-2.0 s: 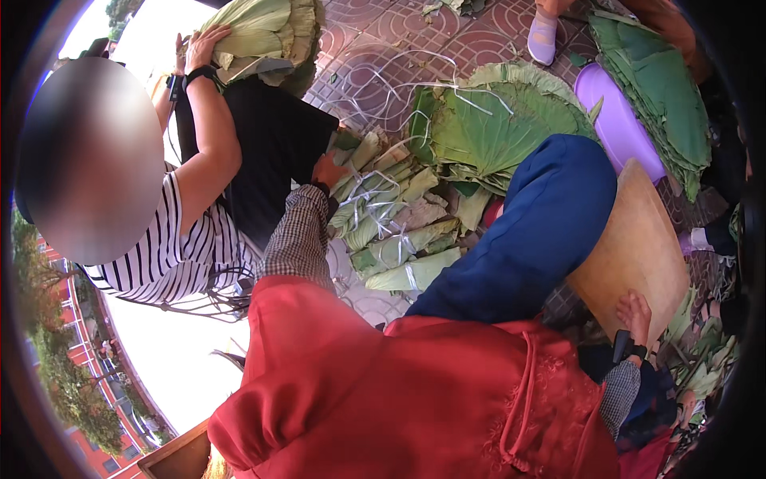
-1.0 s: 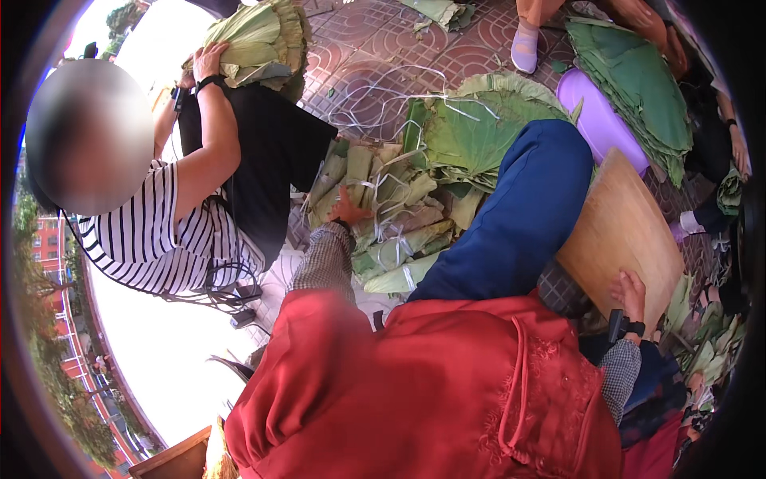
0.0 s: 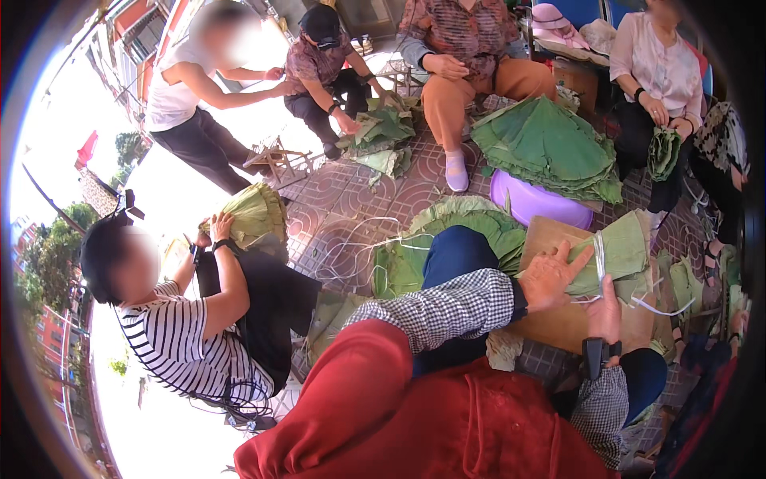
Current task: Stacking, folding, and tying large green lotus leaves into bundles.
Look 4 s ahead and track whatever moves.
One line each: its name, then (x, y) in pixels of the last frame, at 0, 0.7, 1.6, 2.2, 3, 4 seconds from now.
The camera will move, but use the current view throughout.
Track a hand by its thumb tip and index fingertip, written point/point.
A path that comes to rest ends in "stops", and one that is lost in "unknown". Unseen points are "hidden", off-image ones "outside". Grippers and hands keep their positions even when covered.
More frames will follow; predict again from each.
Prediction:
folded lotus leaf bundle with brownish leaves: (604, 255) (575, 257) (562, 254) (572, 276) (557, 251) (571, 262)
white tie string: (600, 257) (586, 274) (608, 293) (588, 281) (637, 313) (591, 292)
left hand: (566, 298)/(584, 240) (562, 274)/(565, 268) (551, 268)/(551, 263) (550, 288)/(547, 275) (543, 267)/(542, 261) (575, 291)/(578, 292)
right hand: (607, 278)/(597, 267) (608, 280)/(605, 282) (674, 301)/(681, 301) (601, 292)/(593, 303) (719, 362)/(721, 349) (598, 308)/(587, 313)

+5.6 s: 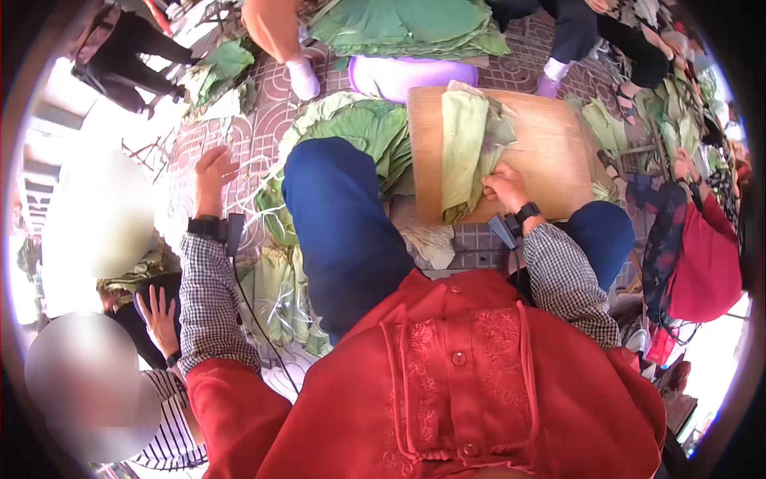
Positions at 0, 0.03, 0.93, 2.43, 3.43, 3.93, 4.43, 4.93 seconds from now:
folded lotus leaf bundle with brownish leaves: (472, 150) (471, 149) (489, 139) (530, 145) (463, 148) (590, 151) stops
single green lotus leaf: hidden hidden (460, 137) (479, 148) (486, 151) (495, 147) (500, 149) (508, 152)
left hand: (225, 152)/(227, 147) (244, 140)/(247, 133) (451, 163)/(436, 145) (447, 151)/(437, 146) (429, 174)/(433, 193) (482, 178)/(486, 143) (475, 189)/(481, 155) (472, 186)/(478, 152)
right hand: (482, 177)/(487, 177) (483, 176)/(487, 175) (492, 186)/(506, 165) (546, 163)/(551, 160) (522, 166)/(523, 166) (515, 160)/(518, 162) (538, 144)/(537, 151) (566, 145)/(564, 143)

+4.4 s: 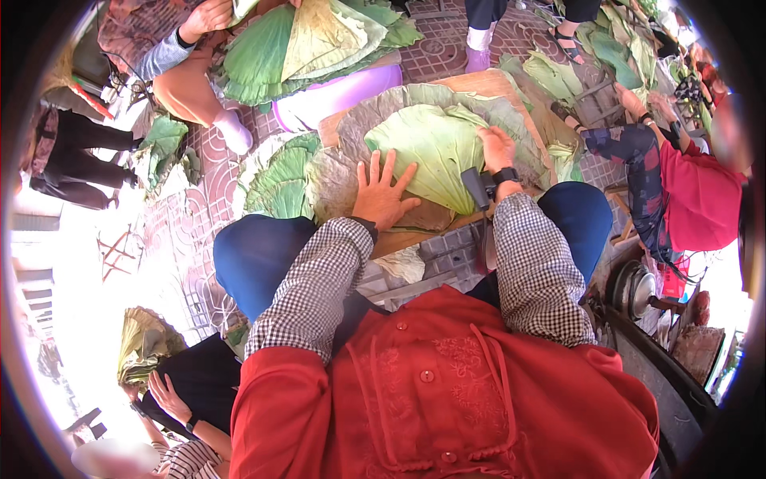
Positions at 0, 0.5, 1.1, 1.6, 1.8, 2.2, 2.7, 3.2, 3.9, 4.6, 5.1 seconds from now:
single green lotus leaf: (433, 150) (443, 149) (426, 177) (384, 124) (406, 120) (399, 142) (408, 148) (412, 160) stops
left hand: (417, 201)/(413, 164) (413, 199)/(410, 161) (398, 137)/(411, 129) (325, 91)/(362, 78) (334, 86)/(373, 70) (358, 160)/(365, 159) (368, 167)/(365, 163) (408, 169)/(395, 138) (406, 186)/(381, 149) unknown
right hand: (475, 128)/(477, 135) (504, 120)/(503, 118) (456, 123)/(435, 112) (442, 144)/(406, 167) (475, 118)/(420, 111) (460, 138)/(459, 140) (457, 156)/(462, 155) (416, 155)/(425, 129) (451, 167)/(466, 134) (447, 185)/(454, 146) unknown

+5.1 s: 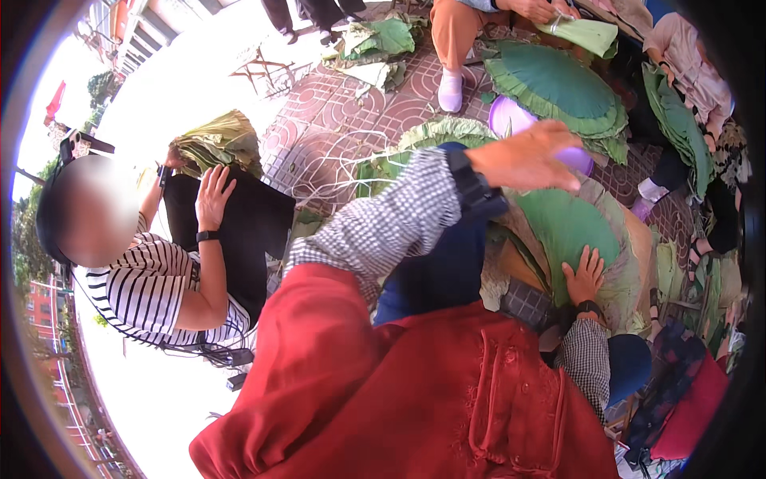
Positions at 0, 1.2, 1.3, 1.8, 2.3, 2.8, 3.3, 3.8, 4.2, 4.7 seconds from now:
folded pale green lotus leaf bundle: hidden (335, 250) (336, 248) (346, 129) (583, 135) (586, 193) (578, 195) (567, 155) (592, 200) (590, 209)
white tie string: hidden hidden hidden (364, 130) (588, 160) (584, 223) (578, 221) (623, 221) (587, 230) (592, 232)
left hand: (569, 188)/(571, 144) (334, 281)/(318, 267) (331, 276)/(318, 266) (354, 145)/(359, 138) (588, 170)/(594, 149) (588, 215)/(592, 200) (570, 211)/(575, 198) (568, 177)/(569, 168) (580, 217)/(585, 204) (563, 220)/(566, 201)

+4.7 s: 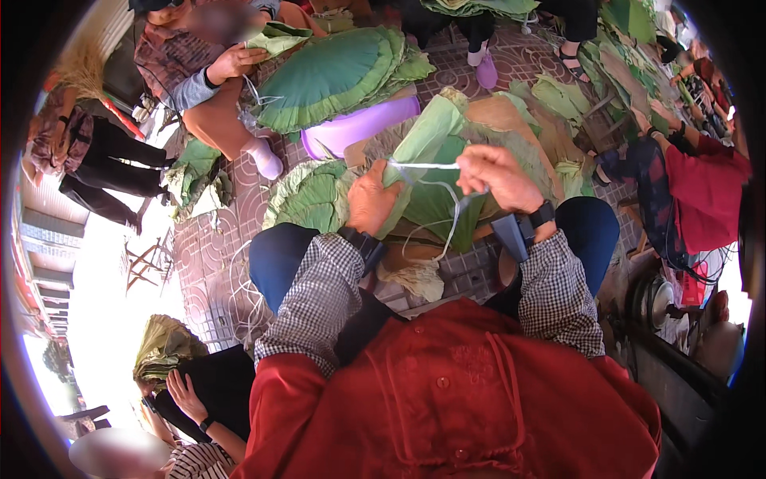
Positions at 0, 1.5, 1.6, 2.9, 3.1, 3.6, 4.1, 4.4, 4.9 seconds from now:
folded pale green lotus leaf bundle: (419, 150) (383, 169) (391, 169) (418, 181) (418, 181) (418, 181) (419, 187) (412, 168) (421, 171)
white tie string: (433, 168) (584, 167) (584, 162) (443, 149) (272, 138) (229, 286) hidden hidden hidden
left hand: (400, 186)/(389, 169) (383, 170)/(391, 169) (390, 172)/(398, 170) (382, 188)/(387, 198) (222, 164)/(232, 161) (184, 296)/(182, 294) (325, 177)/(326, 162) (438, 210)/(404, 189) (397, 185)/(398, 168)
right hand: (469, 159)/(474, 178) (674, 152)/(666, 138) (673, 152)/(664, 137) (531, 127)/(520, 125) (483, 150)/(475, 150) (455, 190)/(467, 197) (444, 200)/(449, 192) (436, 193)/(435, 186) (444, 178)/(449, 178)

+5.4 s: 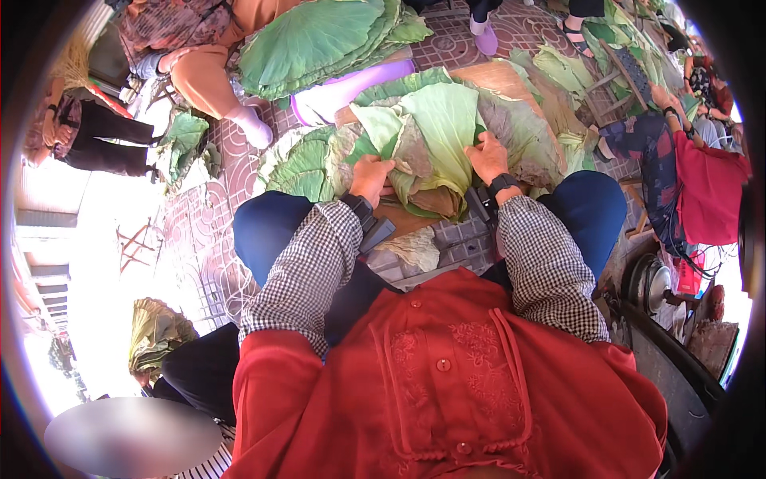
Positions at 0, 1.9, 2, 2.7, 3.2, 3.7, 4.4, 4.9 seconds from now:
left hand: (395, 158)/(388, 159) (336, 160)/(321, 151) (360, 147)/(348, 131) (405, 197)/(399, 155) (403, 197)/(397, 154) (402, 196)/(398, 154) (380, 169)/(359, 138) (437, 206)/(426, 158)
right hand: (468, 147)/(479, 139) (559, 155)/(569, 147) (522, 142)/(532, 131) (501, 160)/(509, 154) (452, 164)/(461, 149) (500, 162)/(504, 168) (452, 165)/(478, 138) (475, 149)/(493, 127)

